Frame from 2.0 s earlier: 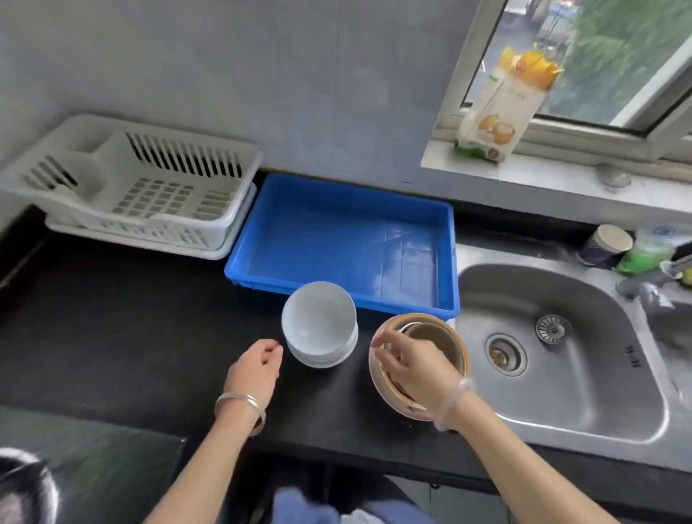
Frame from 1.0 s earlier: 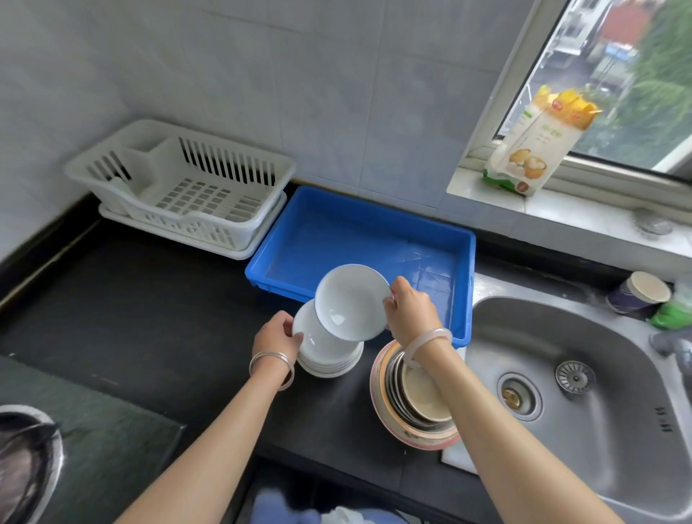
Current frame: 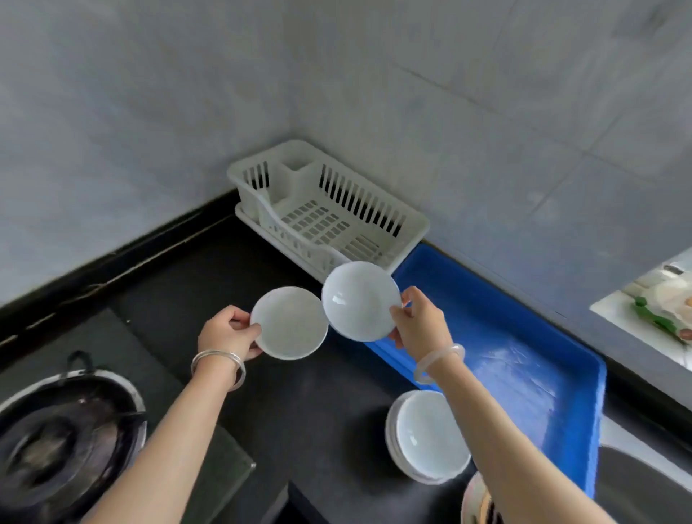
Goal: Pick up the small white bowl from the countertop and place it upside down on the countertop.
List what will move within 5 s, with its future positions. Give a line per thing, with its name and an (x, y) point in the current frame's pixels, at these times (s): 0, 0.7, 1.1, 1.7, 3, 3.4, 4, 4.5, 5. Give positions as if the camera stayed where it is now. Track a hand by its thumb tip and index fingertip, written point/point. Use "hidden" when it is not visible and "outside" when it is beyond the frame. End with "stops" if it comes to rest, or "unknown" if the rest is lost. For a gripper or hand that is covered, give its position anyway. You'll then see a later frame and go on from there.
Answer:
small white bowl: (361, 300) (239, 250) (229, 245) (220, 240) (209, 229) stops
small white bowl: (289, 322) (169, 274) (164, 266) (163, 263) (159, 258) stops
small white bowl: (432, 435) (432, 435) (432, 435) (432, 435) (432, 435) (432, 435) (427, 430) (466, 430) (483, 425)
left hand: (257, 328)/(255, 322) (151, 294)/(143, 291) (152, 288)/(143, 285) (154, 282)/(146, 281) (206, 297)/(202, 286) (371, 387)/(374, 374) (390, 416)/(395, 398) (401, 422)/(397, 401) (401, 406)/(408, 398)
right hand: (400, 309)/(397, 312) (262, 259)/(263, 255) (253, 255)/(253, 252) (232, 251)/(242, 247) (269, 248)/(261, 250) (417, 363)/(410, 361) (462, 413)/(464, 406) (499, 423)/(499, 419) (515, 424)/(517, 421)

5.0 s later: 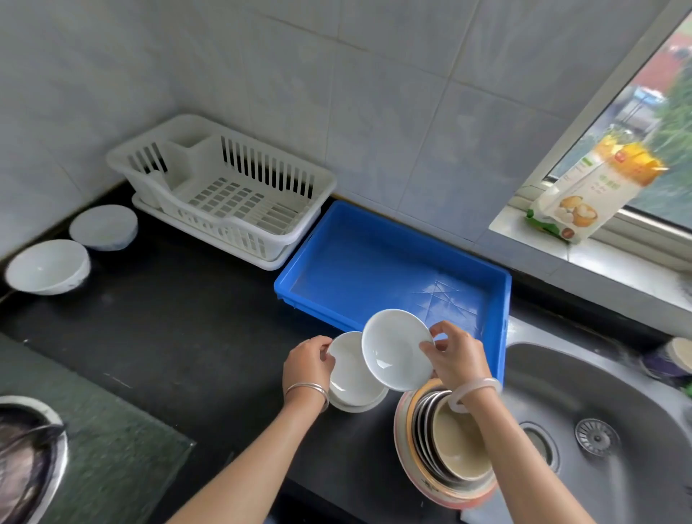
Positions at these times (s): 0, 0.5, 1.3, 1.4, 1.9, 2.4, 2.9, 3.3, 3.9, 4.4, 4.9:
small white bowl: (398, 349) (345, 299) (166, 271) (163, 272) (157, 266) (151, 256) (148, 251) stops
small white bowl: (353, 371) (287, 317) (99, 312) (96, 310) (94, 305) (99, 302) (102, 300) (95, 297) stops
left hand: (326, 352)/(333, 343) (251, 316)/(251, 301) (61, 336)/(59, 324) (60, 333)/(58, 322) (69, 327)/(59, 321) (72, 323)/(68, 321) (76, 321)/(71, 319) (72, 318)/(76, 308) (211, 329)/(208, 316) (322, 374)/(315, 348) (320, 376)/(317, 356)
right hand: (424, 340)/(426, 337) (375, 294)/(370, 291) (198, 271)/(197, 262) (195, 275)/(194, 263) (178, 278)/(191, 266) (169, 268)/(185, 257) (168, 260)/(183, 253) (163, 257)/(176, 254) (325, 304)/(317, 305) (371, 363)/(382, 349) (390, 349)/(393, 342)

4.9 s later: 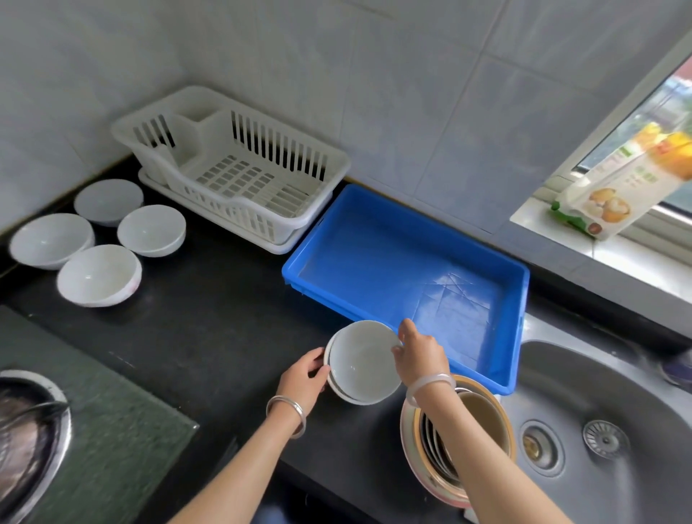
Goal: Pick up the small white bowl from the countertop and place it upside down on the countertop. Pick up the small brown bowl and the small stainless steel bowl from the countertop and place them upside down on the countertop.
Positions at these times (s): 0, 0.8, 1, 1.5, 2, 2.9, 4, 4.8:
small white bowl: (365, 361) (315, 300) (261, 287) (210, 266) (199, 262) stops
wide cream-white bowl: (333, 378) (259, 331) (206, 330) (161, 323) (155, 319) (146, 316) stops
small brown bowl: hidden hidden hidden hidden hidden hidden (474, 438) (523, 437)
left hand: (326, 366)/(324, 345) (226, 347)/(219, 329) (169, 356)/(160, 339) (124, 354)/(117, 338) (121, 351)/(114, 336) (126, 348)/(123, 335) (450, 407)/(454, 387) (459, 400)/(458, 399)
right hand: (400, 342)/(403, 335) (347, 300)/(348, 290) (297, 286)/(298, 276) (243, 270)/(245, 259) (230, 267)/(234, 257) (230, 265)/(236, 266) (497, 424)/(506, 425) (543, 433)/(550, 434)

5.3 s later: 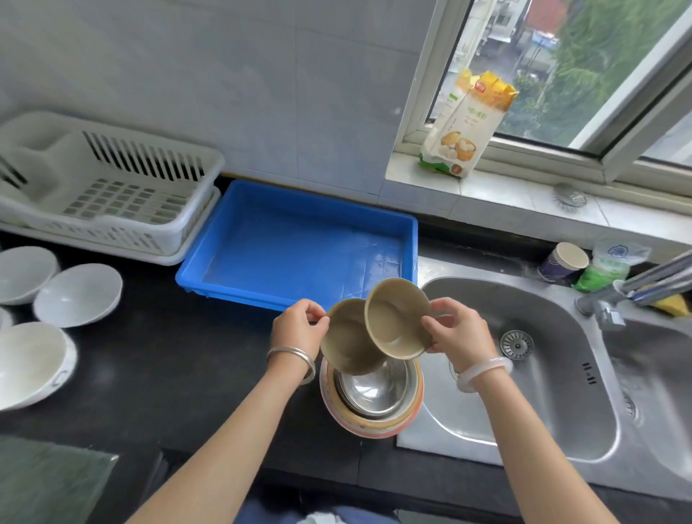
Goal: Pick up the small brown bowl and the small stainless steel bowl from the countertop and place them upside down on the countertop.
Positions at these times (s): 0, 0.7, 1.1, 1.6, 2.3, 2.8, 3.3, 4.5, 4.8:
small brown bowl: (399, 318) (186, 315) (141, 320) (136, 323) stops
small brown bowl: (351, 337) (135, 375) (100, 393) (101, 395) (91, 395) stops
small stainless steel bowl: (374, 387) (374, 387) (374, 387) (374, 387) (374, 387) (374, 387) (373, 375) (386, 319) (327, 312)
stainless steel bowl: hidden hidden hidden hidden hidden hidden hidden (348, 355) (281, 360)
left hand: (325, 316)/(325, 317) (89, 391)/(90, 389) (54, 416)/(55, 412) (48, 415)/(52, 409) (55, 401)/(54, 393) (307, 349)/(309, 338) (339, 356)/(340, 349) (319, 336)/(319, 337) (239, 358)/(240, 359)
right hand: (424, 319)/(423, 312) (221, 306)/(218, 299) (176, 310)/(175, 304) (170, 313)/(173, 307) (185, 298)/(186, 300) (357, 315)/(354, 316) (392, 349)/(395, 347) (413, 311)/(416, 311) (355, 302)/(357, 301)

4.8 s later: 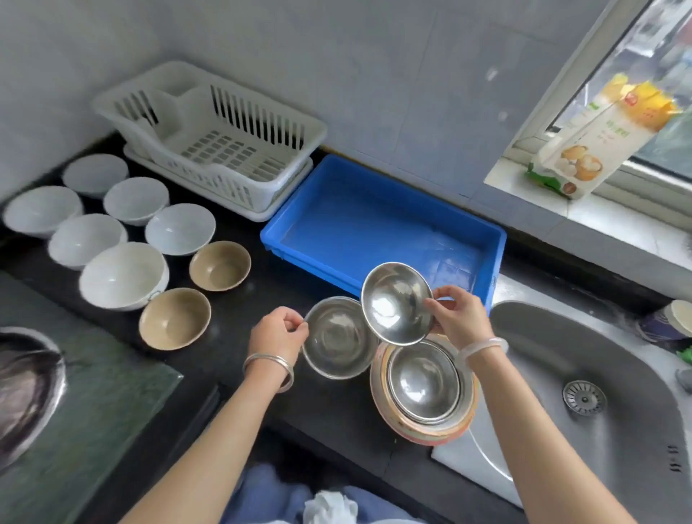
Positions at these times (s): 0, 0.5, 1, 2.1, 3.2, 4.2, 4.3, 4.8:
small stainless steel bowl: (397, 304) (277, 295) (268, 301) stops
stainless steel bowl: (339, 337) (241, 357) (226, 360) (217, 361) stops
small stainless steel bowl: (424, 380) (424, 380) (424, 380) (424, 380) (432, 380) (472, 374) (474, 376) (481, 339)
stainless steel bowl: hidden hidden hidden hidden hidden (429, 385) (432, 384) (425, 350)
left hand: (304, 324)/(306, 325) (201, 360)/(203, 361) (187, 368)/(188, 364) (244, 334)/(247, 323) (395, 358)/(397, 348) (404, 345)/(404, 338) (407, 341)/(408, 338) (383, 316)/(389, 316)
right hand: (426, 302)/(429, 301) (307, 287)/(309, 284) (295, 294)/(298, 289) (360, 301)/(354, 301) (470, 379)/(470, 373) (504, 377)/(497, 380) (504, 379)/(498, 381) (503, 344)/(504, 338)

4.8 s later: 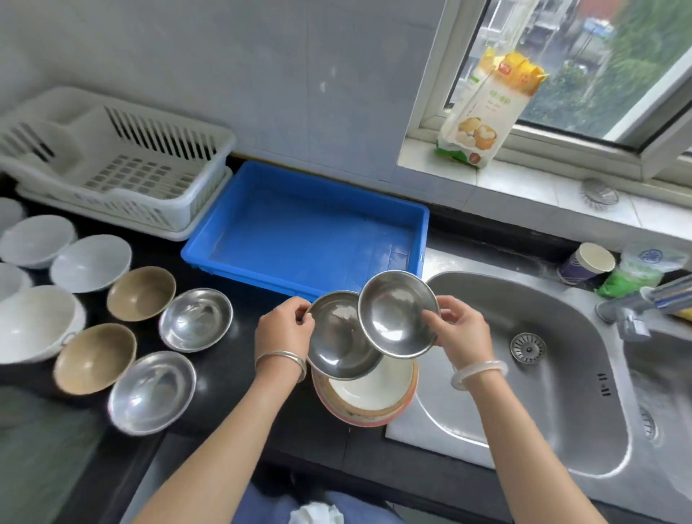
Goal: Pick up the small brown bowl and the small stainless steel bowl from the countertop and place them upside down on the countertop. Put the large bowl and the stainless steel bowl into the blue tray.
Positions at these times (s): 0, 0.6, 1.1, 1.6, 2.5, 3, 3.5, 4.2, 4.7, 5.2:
small stainless steel bowl: (399, 313) (267, 312) (273, 325) (272, 322) (265, 322) stops
stainless steel bowl: (342, 335) (238, 392) (238, 404) (243, 397) (236, 396) stops
large orange-rimmed white bowl: (370, 380) (370, 380) (370, 380) (370, 380) (370, 380) (364, 364) (349, 360) (425, 385) (447, 434) (448, 434)
left hand: (307, 311)/(314, 310) (197, 381)/(203, 375) (204, 388)/(211, 387) (199, 383)/(212, 361) (221, 357)/(231, 341) (328, 360)/(327, 345) (306, 348)/(315, 342) (383, 351)/(393, 352) (408, 401)/(417, 389) (415, 400)/(418, 387)
right hand: (423, 313)/(421, 308) (293, 298)/(289, 297) (302, 313)/(298, 313) (297, 317)/(298, 318) (321, 300)/(318, 294) (407, 361)/(409, 350) (391, 359)/(395, 354) (483, 397)/(479, 385) (499, 452)/(494, 438) (496, 448)/(495, 436)

